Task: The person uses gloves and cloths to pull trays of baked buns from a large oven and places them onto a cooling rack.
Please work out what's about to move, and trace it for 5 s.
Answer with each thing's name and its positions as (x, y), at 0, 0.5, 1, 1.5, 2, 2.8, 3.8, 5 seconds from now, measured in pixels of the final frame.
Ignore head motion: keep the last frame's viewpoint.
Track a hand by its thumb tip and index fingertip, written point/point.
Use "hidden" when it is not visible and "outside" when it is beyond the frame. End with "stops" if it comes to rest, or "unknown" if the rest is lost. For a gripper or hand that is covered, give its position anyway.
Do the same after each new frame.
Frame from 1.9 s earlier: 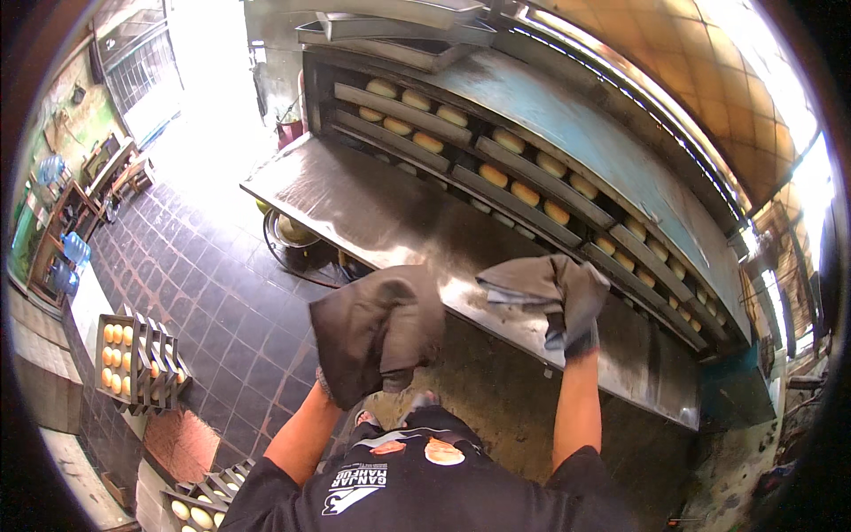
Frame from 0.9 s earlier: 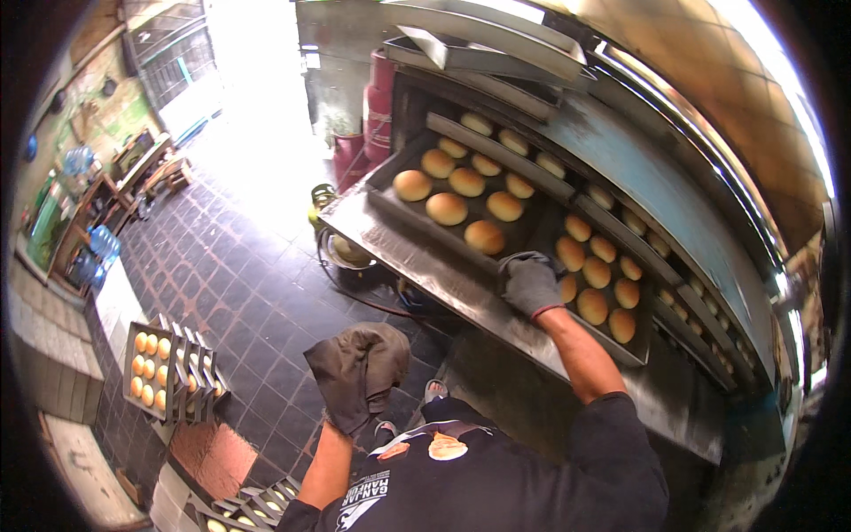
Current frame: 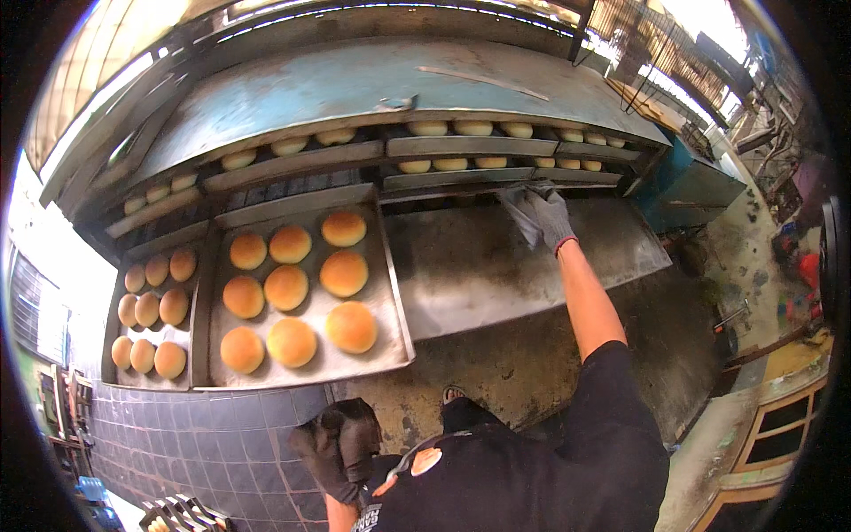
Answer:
dark brown cloth: (336, 443) (436, 434) (457, 417) (444, 399) (489, 465) outside hidden outside
grey cloth: (527, 213) (541, 180) (600, 275) (631, 353) (602, 323) (531, 474) outside outside
metal tray of nine buns: (452, 169) (445, 176) (484, 231) (501, 278) (509, 284) (140, 506) hidden outside
metal tray of nine buns: (574, 168) (574, 174) (608, 219) (618, 244) (618, 244) (475, 325) hidden outside
left hand: (337, 436)/(345, 432) (392, 425)/(440, 434) (438, 387)/(475, 405) (449, 375)/(455, 380) (480, 447)/(499, 446) outside unknown
right hand: (521, 193)/(519, 191) (533, 186)/(532, 180) (601, 283)/(596, 276) (635, 346)/(638, 333) (613, 294)/(602, 288) (527, 463)/(522, 462) outside outside

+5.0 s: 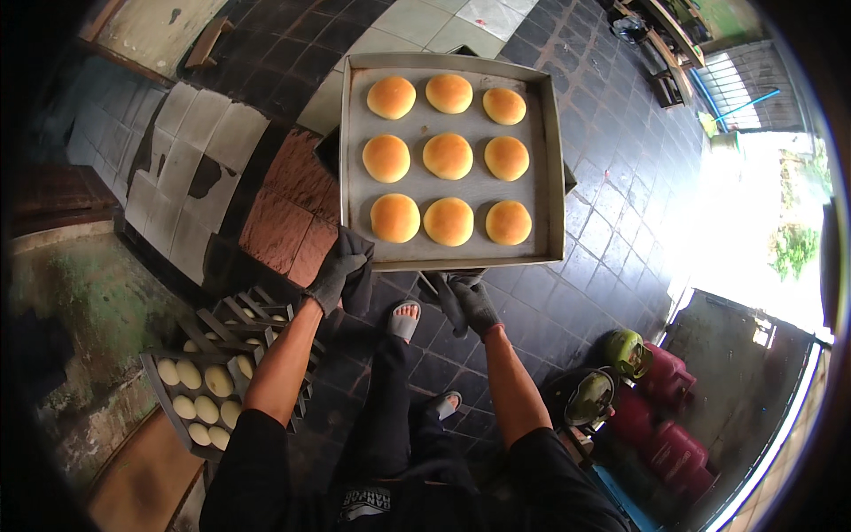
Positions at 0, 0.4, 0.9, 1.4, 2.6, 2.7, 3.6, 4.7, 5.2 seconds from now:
dark brown cloth: (354, 266) (348, 277) (528, 530) outside outside outside (251, 516) (344, 320) outside
grey cloth: (449, 295) (474, 355) outside outside outside outside (478, 513) (479, 381) outside
metal tray of nine buns: outside outside outside outside outside outside hidden (482, 195) (509, 228)
metal tray of nine buns: outside outside outside outside outside outside (563, 432) (461, 330) hidden
metal tray of nine buns: (448, 158) (442, 171) (456, 188) (456, 188) (456, 188) (456, 188) hidden hidden hidden
left hand: (358, 257)/(353, 235) (353, 249)/(350, 247) outside/(545, 514) outside outside outside (227, 518)/(239, 489) (339, 292)/(350, 277) outside/(484, 527)
right hand: (451, 284)/(444, 280) (480, 358)/(474, 354) outside outside outside outside (478, 511)/(470, 504) (491, 369)/(475, 364) outside

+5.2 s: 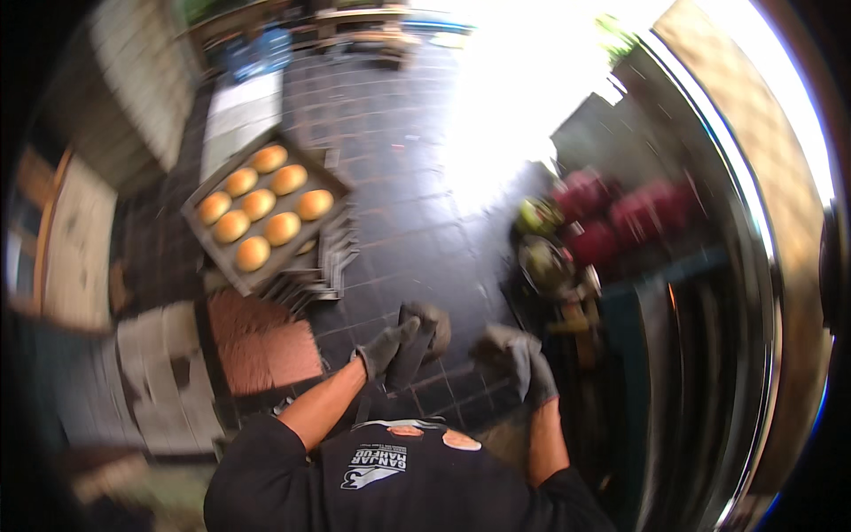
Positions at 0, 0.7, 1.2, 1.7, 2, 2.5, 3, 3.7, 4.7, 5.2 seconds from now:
dark brown cloth: (419, 339) (611, 482) (623, 473) (695, 457) (709, 465) (672, 463) (651, 460) (596, 474) (560, 433) (538, 432)
grey cloth: (503, 352) (595, 515) (602, 528) (678, 513) (711, 488) (655, 490) (647, 476) (631, 423) (567, 495) (625, 415)
metal tray of nine buns: hidden hidden hidden hidden hidden hidden hidden (643, 404) (599, 440) (572, 381)
wide teal oven door with handle: (665, 386) (665, 386) (636, 457) (675, 464) (687, 456) (680, 443) stops
long teal oven door, steel inside: hidden hidden hidden (671, 475) (671, 475) (677, 474) (662, 467) (636, 453) stops
left hand: (409, 320)/(421, 324) (619, 483)/(621, 481) (636, 470)/(635, 474) (703, 448)/(702, 450) (718, 463)/(716, 462) (678, 460)/(682, 452) (656, 466)/(654, 463) (606, 466)/(600, 466) (577, 434)/(573, 429) (543, 421)/(542, 420)
right hand: (522, 343)/(508, 338) (604, 512)/(606, 501) (608, 527)/(605, 520) (671, 510)/(676, 507) (716, 484)/(718, 477) (662, 483)/(659, 480) (654, 471)/(650, 465) (640, 415)/(637, 405) (583, 484)/(569, 481) (633, 403)/(629, 399)

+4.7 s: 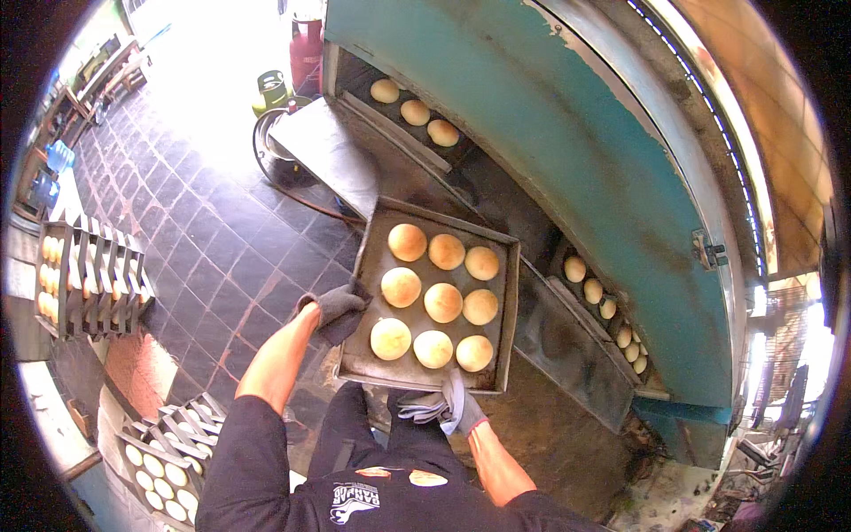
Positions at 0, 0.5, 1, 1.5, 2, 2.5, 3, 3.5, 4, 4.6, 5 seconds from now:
dark brown cloth: (340, 315) (277, 326) (265, 315) (257, 303) (270, 288) (278, 276) (188, 329) hidden hidden outside outside
grey cloth: (436, 404) (482, 243) (470, 210) (412, 306) (361, 358) (332, 378) (271, 437) outside outside outside outside
metal tray of nine buns: (440, 301) (329, 233) (313, 216) (308, 218) (326, 203) (340, 199) hidden hidden hidden outside outside
dark metal tray of nine buns: (414, 114) (414, 114) (430, 140) (494, 223) (449, 306) (404, 360) hidden hidden hidden hidden hidden
metal tray of nine buns: (590, 290) (590, 290) (590, 290) (590, 290) (590, 290) hidden hidden hidden outside outside outside
left hand: (370, 307)/(376, 300) (281, 308)/(284, 308) (265, 297)/(267, 298) (262, 288)/(264, 289) (273, 273)/(274, 271) (286, 265)/(288, 262) (193, 312)/(204, 305) unknown
right hand: (455, 380)/(436, 379) (481, 219)/(483, 217) (477, 184)/(479, 189) (423, 289)/(428, 289) (375, 334)/(373, 336) (346, 359)/(359, 352) (286, 427)/(300, 416) unknown

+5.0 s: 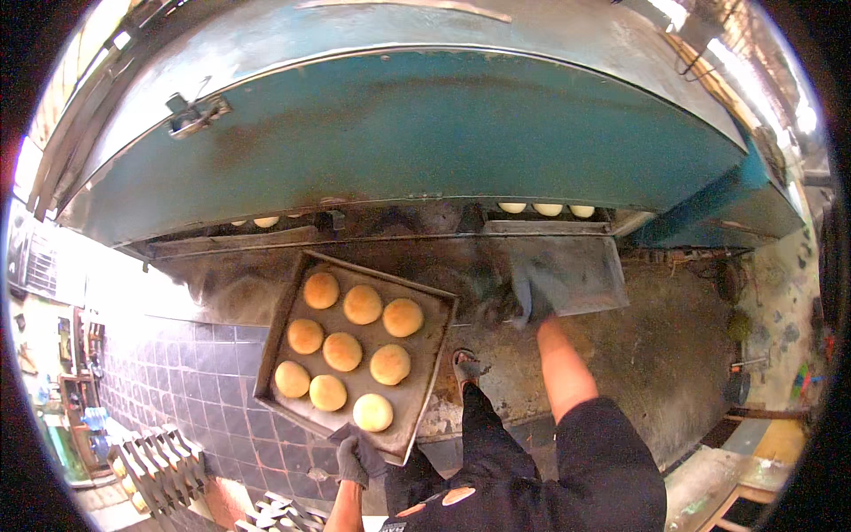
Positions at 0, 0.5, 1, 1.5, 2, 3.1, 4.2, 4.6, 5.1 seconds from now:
dark brown cloth: (362, 450) (360, 442) (359, 437) (380, 433) (495, 373) (544, 383) (556, 199) (405, 472) (326, 348)
grey cloth: (516, 299) (505, 278) (506, 260) (470, 224) (613, 317) (597, 319) (611, 317) (557, 328) (419, 338)
metal tray of nine buns: (344, 352) (329, 345) (325, 344) (331, 342) (425, 260) (515, 258) (548, 171) (539, 168) (539, 168)
metal tray of nine buns: (548, 211) (543, 221) (428, 221) (386, 224) (395, 168) stops
left hand: (352, 438)/(356, 439) (352, 429)/(357, 429) (350, 424)/(356, 426) (376, 420)/(380, 420) (484, 348)/(491, 346) (541, 365)/(542, 363) (545, 176)/(549, 173) (338, 503)/(372, 438) (308, 307)/(352, 329)
right hand: (505, 276)/(500, 288) (505, 260)/(504, 267) (486, 221)/(487, 228) (456, 206)/(460, 210) (625, 300)/(617, 302) (594, 296)/(589, 294) (612, 305)/(606, 308) (587, 313)/(555, 316) (414, 320)/(401, 320)

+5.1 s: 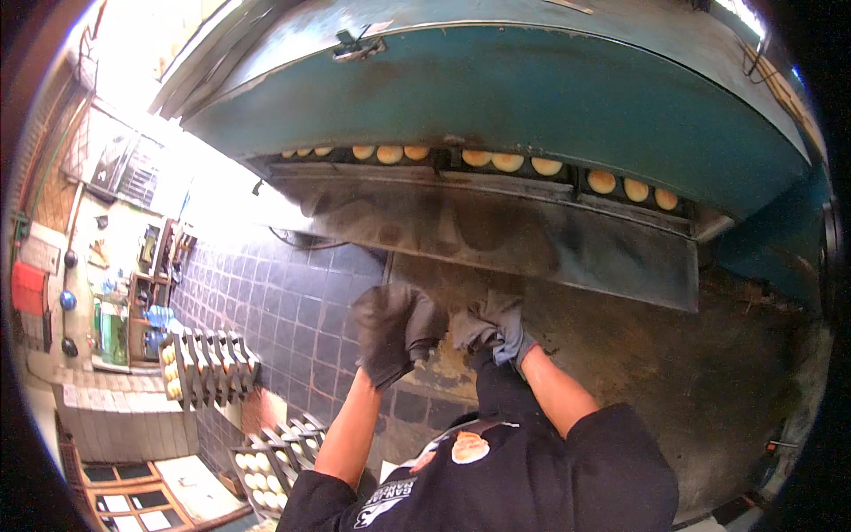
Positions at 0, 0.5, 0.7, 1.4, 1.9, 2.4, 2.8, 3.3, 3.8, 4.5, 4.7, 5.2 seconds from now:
dark brown cloth: (399, 327) (441, 175) (453, 179) (353, 257) (298, 316) (217, 374) (186, 379) (188, 376) (224, 374) (205, 365) (182, 343) (165, 282)
grey cloth: (487, 329) (496, 276) (503, 242) (503, 199) (371, 228) (283, 253) (204, 294) (193, 310) (179, 325) (179, 319) (157, 293) (166, 250)
metal tray of nine buns: (172, 371) (172, 371) (172, 371) (172, 371) (172, 371) (172, 371) (172, 371) (172, 371) (167, 370) (155, 357) stops
long teal oven door, steel inside: (425, 223) (417, 230) (430, 207) (372, 175) (372, 175) (372, 175) hidden hidden hidden hidden hidden hidden
left hand: (392, 291)/(425, 316) (441, 148)/(435, 143) (473, 173)/(467, 172) (352, 240)/(345, 238) (289, 312)/(285, 310) (212, 363)/(212, 363) (181, 369)/(185, 369) (183, 372)/(187, 373) (224, 369)/(226, 374) (199, 361)/(201, 364) (180, 339)/(183, 339) (163, 277)/(167, 274)
right hand: (487, 311)/(476, 307) (495, 259)/(488, 264) (503, 221)/(502, 220) (451, 205)/(456, 198) (404, 212)/(406, 203) (274, 258)/(276, 256) (205, 303)/(208, 304) (192, 317)/(197, 315) (181, 331)/(182, 331) (176, 316)/(179, 318) (154, 290)/(157, 294) (163, 251)/(164, 250)

